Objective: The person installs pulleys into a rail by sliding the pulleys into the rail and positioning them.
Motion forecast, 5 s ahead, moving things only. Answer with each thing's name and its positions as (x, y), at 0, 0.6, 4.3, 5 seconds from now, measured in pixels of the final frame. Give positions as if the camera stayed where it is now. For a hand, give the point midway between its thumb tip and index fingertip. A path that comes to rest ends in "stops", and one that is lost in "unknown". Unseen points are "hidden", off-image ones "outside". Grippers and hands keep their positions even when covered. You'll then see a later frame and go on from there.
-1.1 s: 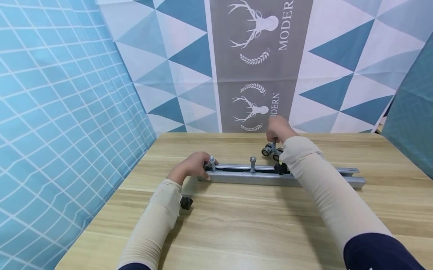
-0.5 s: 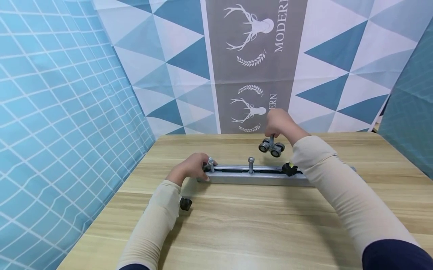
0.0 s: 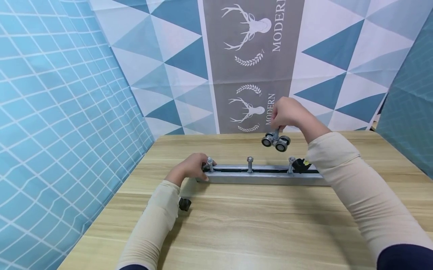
four-wheeled metal pulley with bolt: (276, 140) (301, 144) (363, 173) (347, 169)
right hand: (274, 125) (297, 129) (361, 161) (347, 163)

